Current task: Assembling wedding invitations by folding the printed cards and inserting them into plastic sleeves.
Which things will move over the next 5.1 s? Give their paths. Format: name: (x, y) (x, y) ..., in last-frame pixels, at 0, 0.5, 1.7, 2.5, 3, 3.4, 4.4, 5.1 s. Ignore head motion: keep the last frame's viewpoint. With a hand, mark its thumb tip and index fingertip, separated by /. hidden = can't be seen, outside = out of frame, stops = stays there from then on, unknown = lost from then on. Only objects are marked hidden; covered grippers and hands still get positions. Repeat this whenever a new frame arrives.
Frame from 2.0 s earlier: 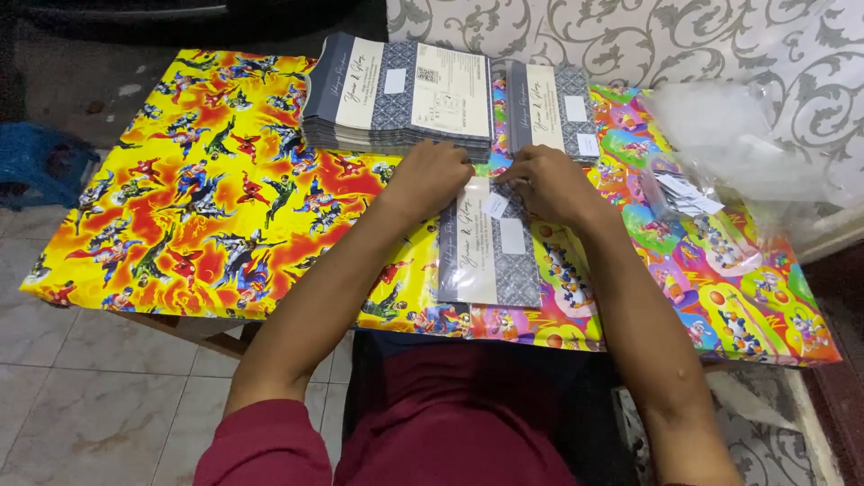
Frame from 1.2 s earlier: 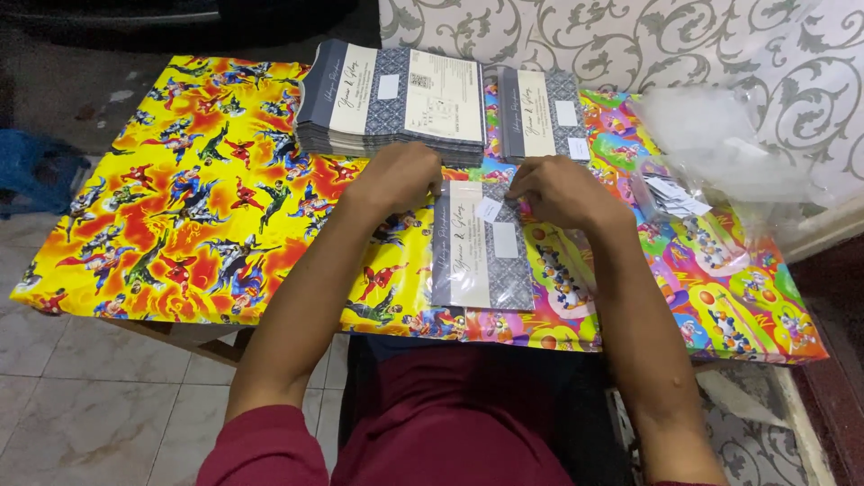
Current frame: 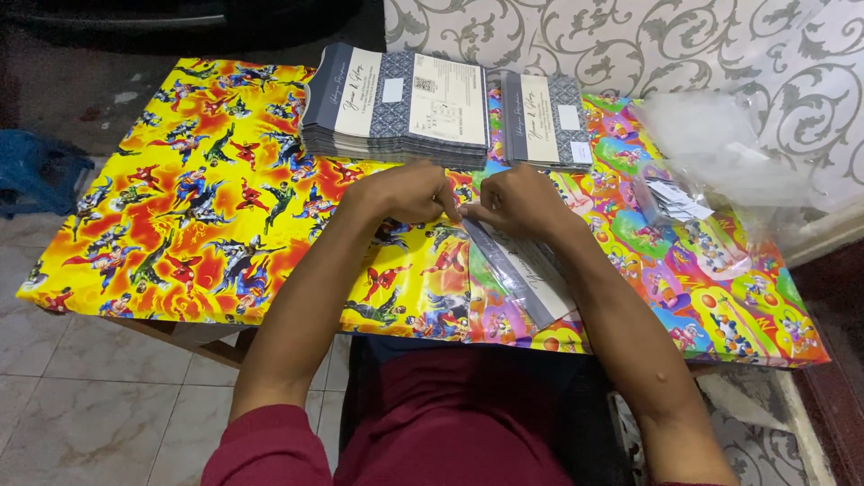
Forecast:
invitation in clear plastic sleeve: (527, 263) (529, 254) (530, 253) (528, 263) (528, 251) (530, 253) (529, 254) (522, 222)
left hand: (437, 209)/(465, 222) (439, 207)/(465, 220) (440, 208)/(464, 220) (440, 206)/(462, 222) (439, 207)/(461, 221) (439, 210)/(462, 224) (442, 207)/(462, 219) (445, 161)/(458, 168)
right hand: (465, 210)/(491, 213) (485, 205)/(513, 205) (502, 195)/(524, 203) (467, 210)/(495, 217) (499, 197)/(524, 207) (529, 186)/(551, 198) (510, 189)/(538, 201) (539, 166)/(538, 168)

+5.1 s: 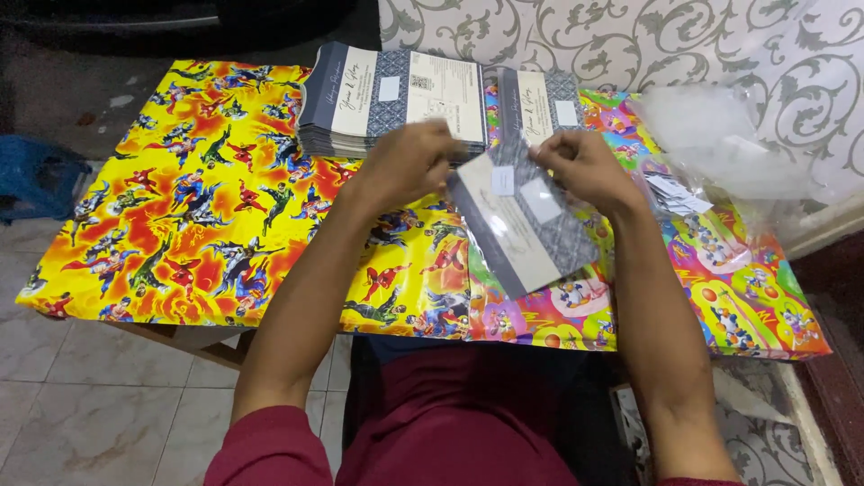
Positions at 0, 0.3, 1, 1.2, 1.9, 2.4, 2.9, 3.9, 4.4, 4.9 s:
invitation in clear plastic sleeve: (521, 219) (525, 121) (509, 129) (509, 138) (511, 123) (486, 64) (562, 55) (575, 112) (554, 114) (554, 114)
left hand: (442, 159)/(456, 166) (461, 129)/(442, 76) (443, 104)/(430, 65) (437, 99)/(425, 62) (442, 118)/(444, 110) (437, 103)/(417, 94) (433, 101)/(421, 92) (418, 112)/(411, 101) (410, 110)/(412, 104) (422, 140)/(423, 126)
right hand: (537, 162)/(536, 164) (582, 97)/(581, 110) (552, 122)/(553, 106) (551, 132)/(555, 116) (566, 107)/(580, 82) (485, 162)/(500, 123) (564, 122)/(575, 85) (574, 133)/(598, 112) (535, 166)/(560, 131) (530, 165)/(558, 127)

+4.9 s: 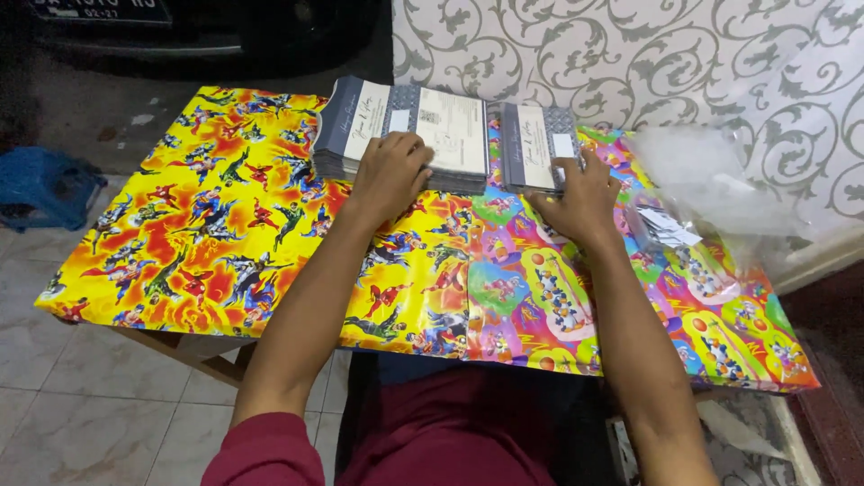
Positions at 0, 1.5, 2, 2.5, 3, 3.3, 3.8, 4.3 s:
navy and cream invitation card: (402, 123) (469, 149) (514, 126) (548, 73) (485, 136) (472, 171) (471, 213) (471, 213)
left hand: (428, 170)/(430, 157) (425, 145)/(424, 139) (374, 108)/(378, 106) (372, 104)/(370, 99) (436, 147)/(431, 117) (423, 171)/(419, 163) (407, 213)/(408, 210) (407, 218)/(415, 208)
right hand: (529, 197)/(555, 163) (501, 189)/(502, 182) (550, 148)/(552, 151) (601, 121)/(596, 131) (548, 146)/(551, 149) (537, 178)/(539, 186) (537, 226)/(541, 224) (547, 236)/(539, 220)

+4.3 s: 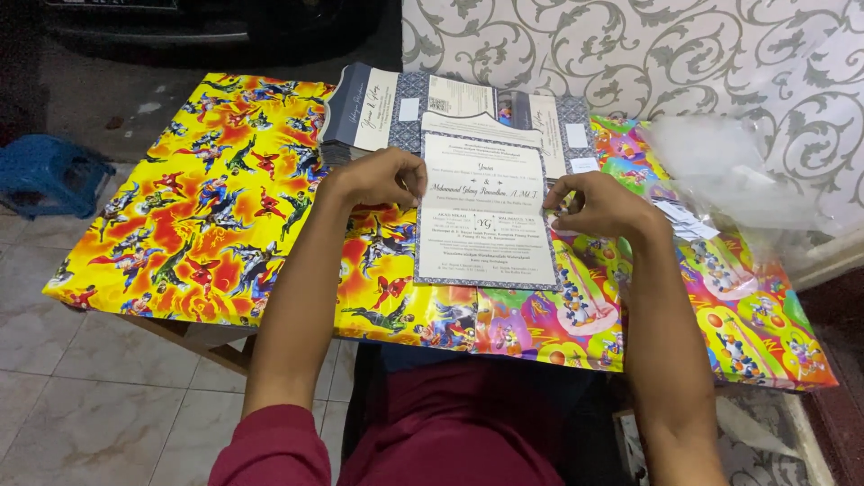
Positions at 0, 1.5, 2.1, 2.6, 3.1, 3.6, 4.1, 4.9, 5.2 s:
navy and cream invitation card: (485, 203) (494, 175) (491, 188) (489, 237) (488, 237) (490, 230) (489, 230) (490, 220) (489, 221)
left hand: (415, 209)/(423, 198) (439, 200)/(425, 210) (430, 189)/(427, 174) (427, 224)/(419, 226) (427, 222)/(429, 182) (425, 223)/(425, 191) (429, 222)/(426, 194) (431, 230)/(431, 187) (429, 231)/(429, 188)
right hand: (559, 228)/(550, 212) (551, 212)/(545, 187) (556, 240)/(552, 184) (556, 228)/(552, 204) (549, 228)/(549, 204) (547, 217)/(555, 195) (561, 271)/(572, 258) (554, 257)/(570, 252) (533, 258)/(550, 251)

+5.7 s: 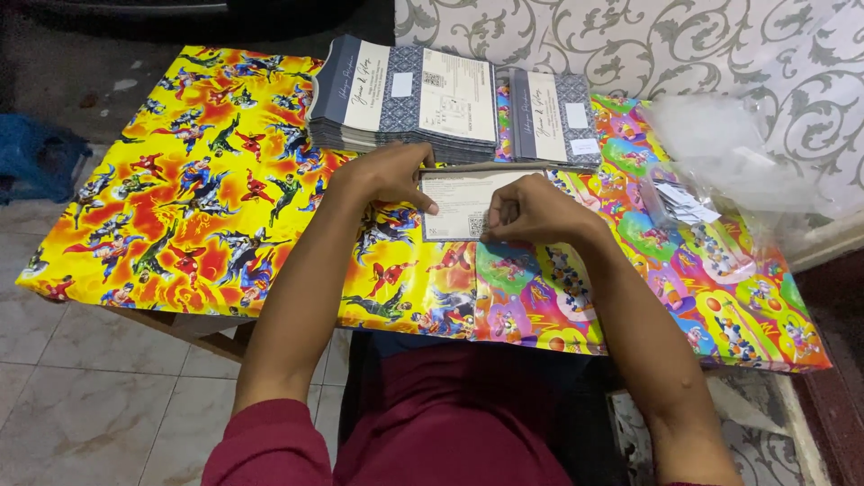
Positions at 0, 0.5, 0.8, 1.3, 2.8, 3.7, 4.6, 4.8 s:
navy and cream invitation card: (479, 203) (487, 188) (491, 184) (490, 184) (489, 202) (489, 203) (478, 201) (474, 201)
right hand: (486, 243)/(494, 234) (440, 242)/(458, 235) (423, 235)/(452, 235) (427, 234)/(454, 234) (561, 242)/(573, 231) (561, 238)/(571, 231) (492, 243)/(500, 242) (469, 238)/(490, 231)

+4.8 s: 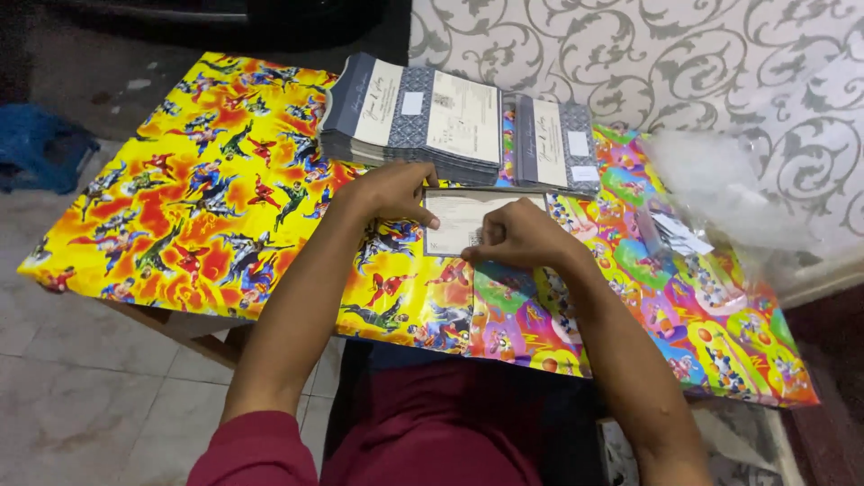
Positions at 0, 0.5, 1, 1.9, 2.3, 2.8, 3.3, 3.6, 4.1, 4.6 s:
navy and cream invitation card: (477, 220) (490, 204) (495, 202) (484, 219) (492, 223) (487, 249) stops
left hand: (430, 228)/(428, 192) (430, 228)/(429, 192) (433, 228)/(434, 190) (433, 229)/(436, 189) (431, 228)/(436, 187) (433, 236)/(442, 204) (443, 213)/(443, 209) (436, 216)/(442, 212) (431, 217)/(441, 212) (426, 219)/(438, 217)
right hand: (469, 256)/(490, 251) (441, 254)/(467, 250) (433, 250)/(470, 248) (478, 253)/(501, 247) (561, 261)/(574, 244) (526, 216)/(537, 209) (532, 239)/(541, 232) (561, 241)/(568, 237) (565, 242)/(570, 238) (557, 238)/(563, 237)

